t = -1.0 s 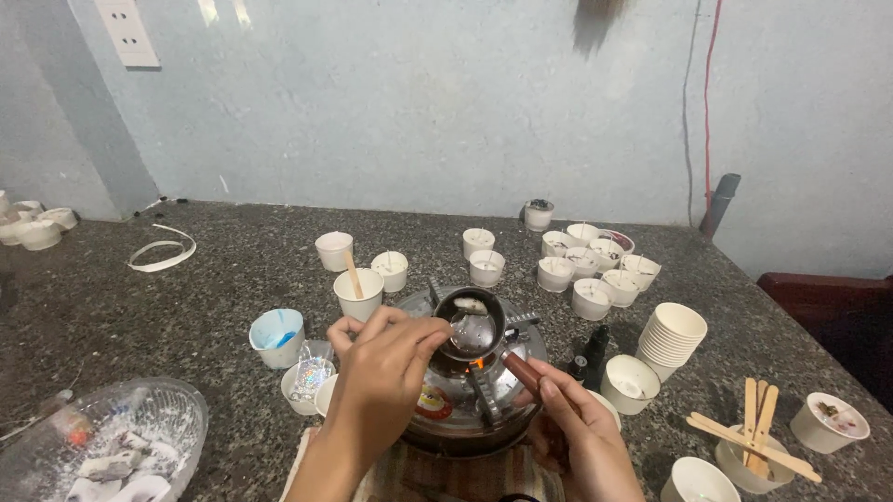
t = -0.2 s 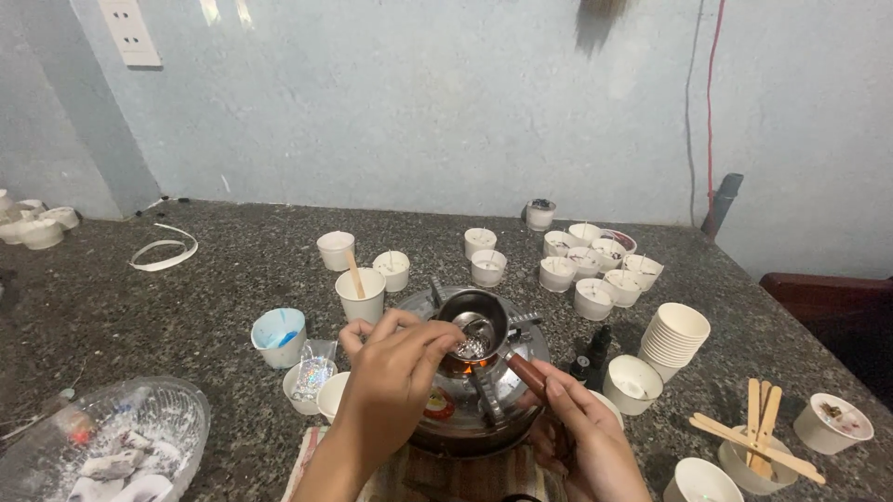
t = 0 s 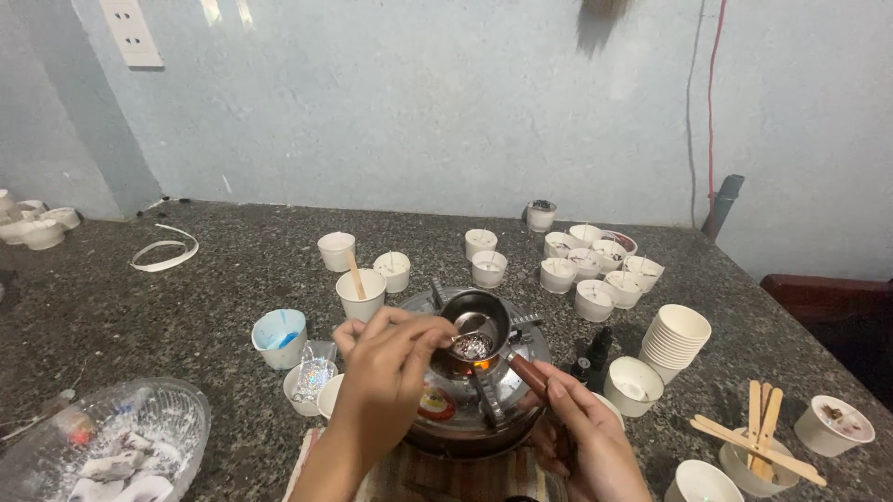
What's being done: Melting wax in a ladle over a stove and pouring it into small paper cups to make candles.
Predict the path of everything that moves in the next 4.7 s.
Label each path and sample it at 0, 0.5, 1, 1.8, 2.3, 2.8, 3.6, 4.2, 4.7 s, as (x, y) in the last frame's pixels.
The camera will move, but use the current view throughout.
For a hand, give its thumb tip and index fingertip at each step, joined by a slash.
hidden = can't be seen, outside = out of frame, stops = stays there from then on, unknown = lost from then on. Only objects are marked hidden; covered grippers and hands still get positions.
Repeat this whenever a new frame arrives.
small metal strainer spoon: (470, 344) (471, 338) (472, 339) (483, 334) (480, 327) (478, 332) (480, 340) (476, 339) (472, 335)
left hand: (436, 331)/(459, 338) (435, 332)/(454, 356) (440, 338)/(453, 358) (458, 352)/(472, 367) (448, 347)/(463, 350) (450, 346)/(469, 358) (442, 343)/(463, 365) (459, 350)/(468, 362) (441, 343)/(459, 348)
right hand: (550, 384)/(532, 363) (550, 384)/(533, 361) (551, 385)/(533, 361) (551, 383)/(539, 358) (537, 387)/(524, 357) (537, 396)/(515, 369) (540, 392)/(520, 365) (531, 392)/(510, 368) (532, 391)/(509, 364)

